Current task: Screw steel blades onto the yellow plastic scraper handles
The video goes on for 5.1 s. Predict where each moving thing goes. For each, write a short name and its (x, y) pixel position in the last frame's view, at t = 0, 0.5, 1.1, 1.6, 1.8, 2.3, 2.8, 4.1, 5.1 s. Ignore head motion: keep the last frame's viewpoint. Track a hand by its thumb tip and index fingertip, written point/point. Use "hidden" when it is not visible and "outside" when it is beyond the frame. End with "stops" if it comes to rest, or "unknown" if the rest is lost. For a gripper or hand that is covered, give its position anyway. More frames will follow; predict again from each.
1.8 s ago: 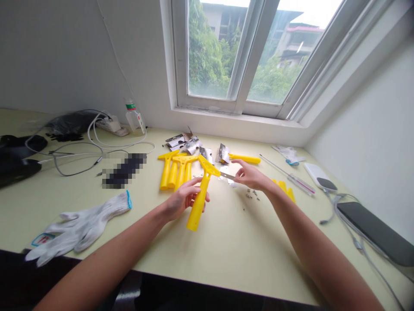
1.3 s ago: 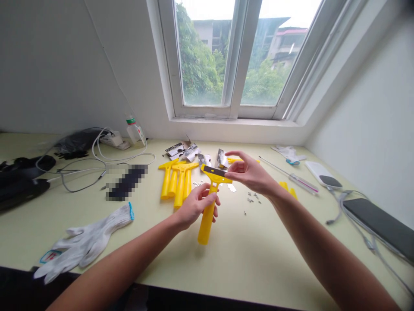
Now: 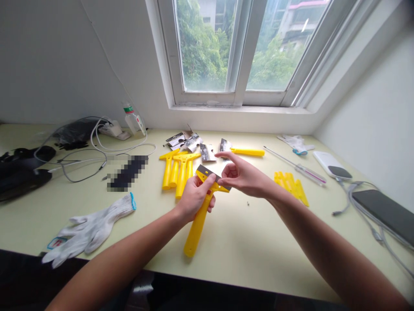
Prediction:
steel blade: (213, 175) (210, 178) (211, 181) (211, 182) (213, 183) (214, 185) (214, 185) (211, 179) (209, 178)
yellow plastic clamp plate: hidden hidden hidden (283, 178) (279, 170) (234, 174) (222, 173) (211, 187) (207, 183)
left hand: (218, 173)/(212, 183) (216, 175)/(209, 185) (215, 178)/(211, 187) (216, 179)/(211, 188) (216, 179)/(212, 189) (217, 181)/(213, 189) (210, 177)/(213, 189) (218, 184)/(213, 188) (215, 183)/(209, 186)
right hand: (219, 182)/(214, 158) (215, 180)/(212, 161) (280, 177)/(282, 174) (279, 175)/(280, 175) (277, 169)/(278, 169) (236, 170)/(233, 171) (231, 171)/(228, 174) (214, 184)/(213, 176) (254, 207)/(249, 207)

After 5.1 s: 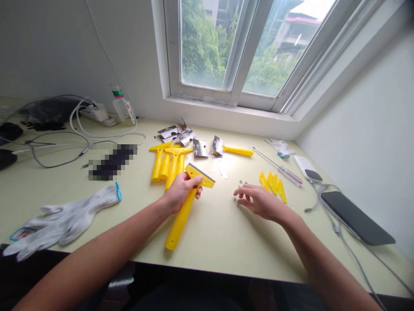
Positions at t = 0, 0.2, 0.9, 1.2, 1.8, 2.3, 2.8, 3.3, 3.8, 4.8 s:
yellow scraper handle: (186, 207) (188, 209) (187, 213) (187, 213) (189, 217) (189, 217) (188, 216) (205, 200) (187, 199) (190, 203)
steel blade: (202, 172) (206, 176) (211, 184) (210, 183) (216, 190) (216, 190) (214, 187) (226, 188) (206, 162) (203, 164)
yellow plastic clamp plate: (200, 176) (203, 180) (207, 187) (207, 186) (209, 189) (210, 190) (210, 189) (221, 190) hidden hidden
small metal nut: hidden hidden hidden (198, 164) (204, 181) (204, 182) (203, 183) (216, 181) hidden hidden
small metal screw: hidden hidden hidden hidden hidden hidden hidden hidden (235, 194) (214, 174)
left hand: (207, 176)/(201, 179) (209, 180)/(203, 182) (212, 186)/(207, 190) (212, 186)/(208, 191) (215, 189)/(211, 190) (216, 190)/(211, 192) (216, 189)/(212, 192) (214, 203)/(219, 183) (208, 181)/(202, 179) (209, 182)/(206, 187)
right hand: (241, 202)/(236, 201) (239, 197)/(237, 203) (198, 165)/(193, 165) (199, 165)/(198, 167) (206, 182)/(206, 184) (205, 183)/(204, 176) (208, 185)/(206, 167) (220, 182)/(221, 166) (238, 195)/(236, 198) (216, 175)/(214, 175)

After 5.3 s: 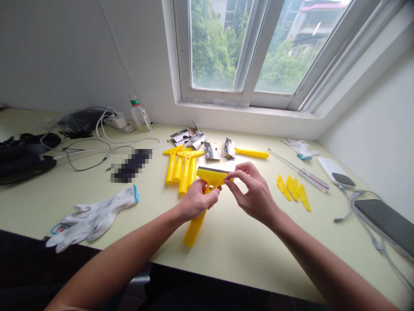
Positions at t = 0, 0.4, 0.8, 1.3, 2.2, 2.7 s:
right hand: (229, 182)/(228, 180) (226, 179)/(230, 170) (226, 182)/(230, 172) (247, 172)/(245, 173) (249, 172)/(247, 174) (254, 169)/(252, 170)

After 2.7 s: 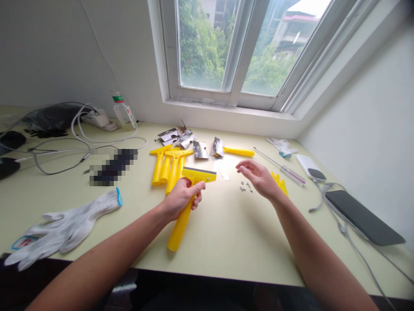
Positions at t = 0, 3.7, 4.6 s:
yellow scraper handle: (185, 209) (178, 203) (180, 200)
steel blade: (200, 170) (182, 163) (182, 161)
screwdriver with clear and purple handle: (285, 169) hidden (248, 157)
small metal screw: (208, 179) (192, 169) (190, 166)
left hand: (207, 184)/(201, 188) (196, 171)/(189, 177) (196, 170)/(189, 175)

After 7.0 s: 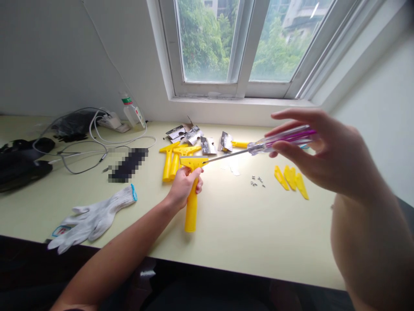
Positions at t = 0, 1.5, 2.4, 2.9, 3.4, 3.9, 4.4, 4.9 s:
yellow scraper handle: (192, 196) (185, 183) (195, 190) (196, 190) (196, 190) (199, 195) (201, 198) (201, 198)
steel blade: (194, 157) (181, 148) (201, 153) (207, 155) (215, 161) (216, 160) (221, 162) (214, 156)
yellow plastic clamp plate: hidden (181, 153) (201, 159) (205, 160) (212, 164) hidden hidden hidden
screwdriver with clear and purple handle: (257, 148) (243, 203) stops
small metal nut: hidden (174, 153) (194, 158) hidden hidden hidden hidden hidden
small metal nut: hidden (199, 170) (212, 164) hidden hidden hidden hidden hidden
small metal screw: hidden hidden hidden hidden hidden (253, 183) (245, 181) (219, 165)
left hand: (205, 169)/(202, 171) (188, 153)/(183, 153) (206, 167)/(198, 159) (208, 170)/(196, 154) (212, 178)/(216, 168) (216, 176)/(214, 168) (214, 176)/(213, 166) (211, 174)/(211, 164)
right hand: (273, 147)/(279, 110) (203, 171)/(202, 174) (213, 167)/(213, 167) (211, 165)/(214, 156) (254, 173)/(250, 175) (258, 184)/(255, 186) (248, 184)/(244, 182) (221, 165)/(219, 167)

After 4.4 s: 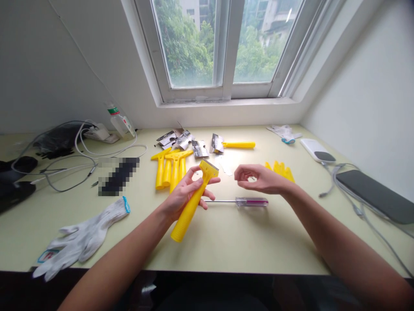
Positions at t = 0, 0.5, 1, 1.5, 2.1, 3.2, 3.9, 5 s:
yellow scraper handle: (193, 202) (193, 203) (192, 205) (195, 204) (195, 205) (183, 193) (188, 198) (188, 197)
steel blade: (211, 164) (204, 160) (209, 163) (212, 166) hidden (193, 157) (201, 161) (197, 162)
screwdriver with clear and purple handle: (238, 202) (238, 202) (238, 202) (238, 202) (238, 202) (252, 185) (256, 136) (245, 151)
small metal screw: (237, 181) (209, 168) hidden hidden hidden (197, 164) (201, 164) (198, 165)
left hand: (205, 179)/(204, 169) (202, 177)/(201, 168) (203, 181)/(203, 171) (205, 185)/(206, 175) (209, 187)/(204, 178) (192, 170)/(188, 164) (200, 175)/(195, 169) (198, 174)/(192, 169)
right hand: (240, 183)/(236, 181) (210, 168)/(208, 169) (205, 173)/(207, 162) (208, 176)/(205, 164) (210, 177)/(205, 166) (276, 183)/(267, 173) (308, 110)/(293, 106) (263, 143)/(268, 122)

